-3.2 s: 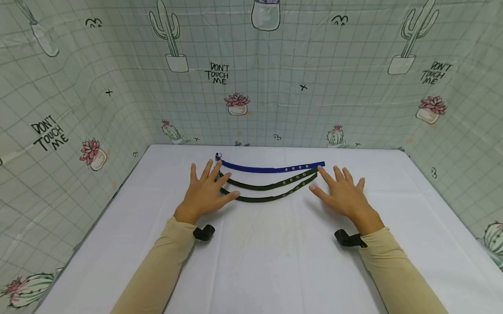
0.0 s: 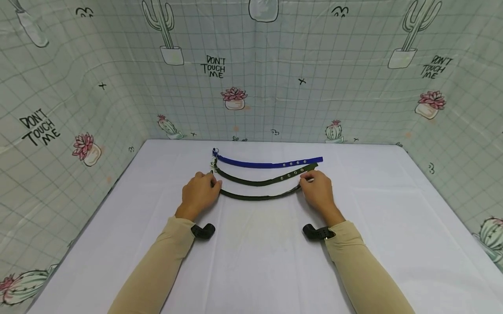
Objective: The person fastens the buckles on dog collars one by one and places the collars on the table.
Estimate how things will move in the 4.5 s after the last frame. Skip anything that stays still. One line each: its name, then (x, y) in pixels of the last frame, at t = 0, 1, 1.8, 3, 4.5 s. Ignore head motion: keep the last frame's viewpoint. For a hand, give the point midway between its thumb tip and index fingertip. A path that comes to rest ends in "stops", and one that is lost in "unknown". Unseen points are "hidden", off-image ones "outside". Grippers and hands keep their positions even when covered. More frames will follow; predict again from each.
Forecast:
dark green dog collar: (259, 199) (258, 205) (264, 210) (259, 229) (260, 230)
left hand: (221, 184) (220, 169) (230, 169) (246, 171) (251, 171)
right hand: (303, 178) (303, 177) (306, 172) (280, 174) (268, 177)

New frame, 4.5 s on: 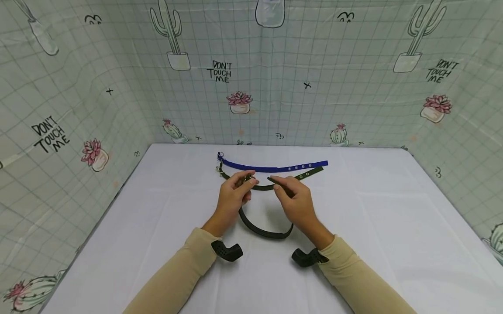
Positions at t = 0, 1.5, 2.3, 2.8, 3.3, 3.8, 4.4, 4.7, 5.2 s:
left hand: (258, 175) (268, 184) (260, 181) (252, 176) (254, 176) (274, 187) (270, 185) (273, 189) (273, 189)
right hand: (275, 181) (268, 186) (269, 192) (272, 192) (273, 189) (277, 181) (278, 180) (281, 174) (287, 170)

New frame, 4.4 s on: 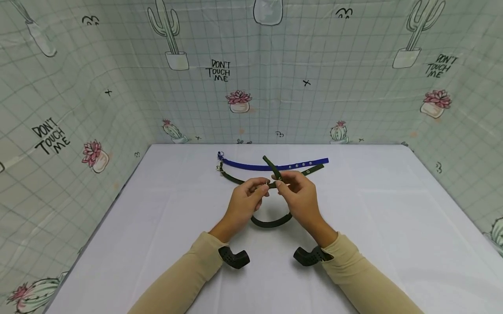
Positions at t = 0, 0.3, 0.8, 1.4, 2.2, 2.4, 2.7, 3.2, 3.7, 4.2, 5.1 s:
dark green dog collar: (270, 224) (268, 229) (266, 228) (260, 217) (258, 216) (258, 216) (257, 217) (263, 220) (268, 225) stops
right hand: (279, 178) (282, 172) (287, 168) (286, 173) (279, 182) (278, 182) (278, 182) (272, 186) stops

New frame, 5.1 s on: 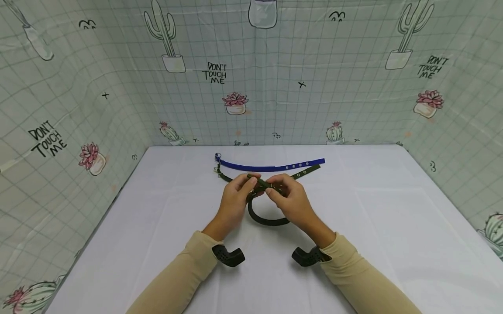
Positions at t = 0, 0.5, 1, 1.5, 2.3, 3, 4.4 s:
left hand: (261, 177) (255, 171) (257, 173) (268, 185) stops

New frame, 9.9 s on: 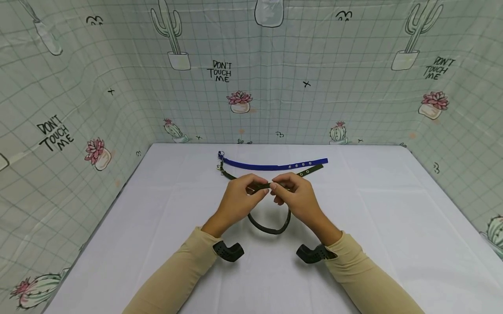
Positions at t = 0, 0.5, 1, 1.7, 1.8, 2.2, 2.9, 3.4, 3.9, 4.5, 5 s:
dark green dog collar: (267, 230) (261, 227) (248, 223) (228, 226) stops
dark green dog collar: (302, 174) (302, 174) (302, 174) (302, 174) (302, 174) (302, 174) (302, 174) (266, 187) (272, 191) (275, 194) (277, 193)
left hand: (270, 186) (262, 185) (248, 188) (234, 191) (233, 192) (233, 191) (241, 175) (242, 178) (235, 179) (234, 178) (231, 174)
right hand: (274, 183) (272, 184) (267, 193) (253, 204) (252, 204) (261, 198) (289, 179) (289, 182) (296, 186) (297, 183) (296, 178)

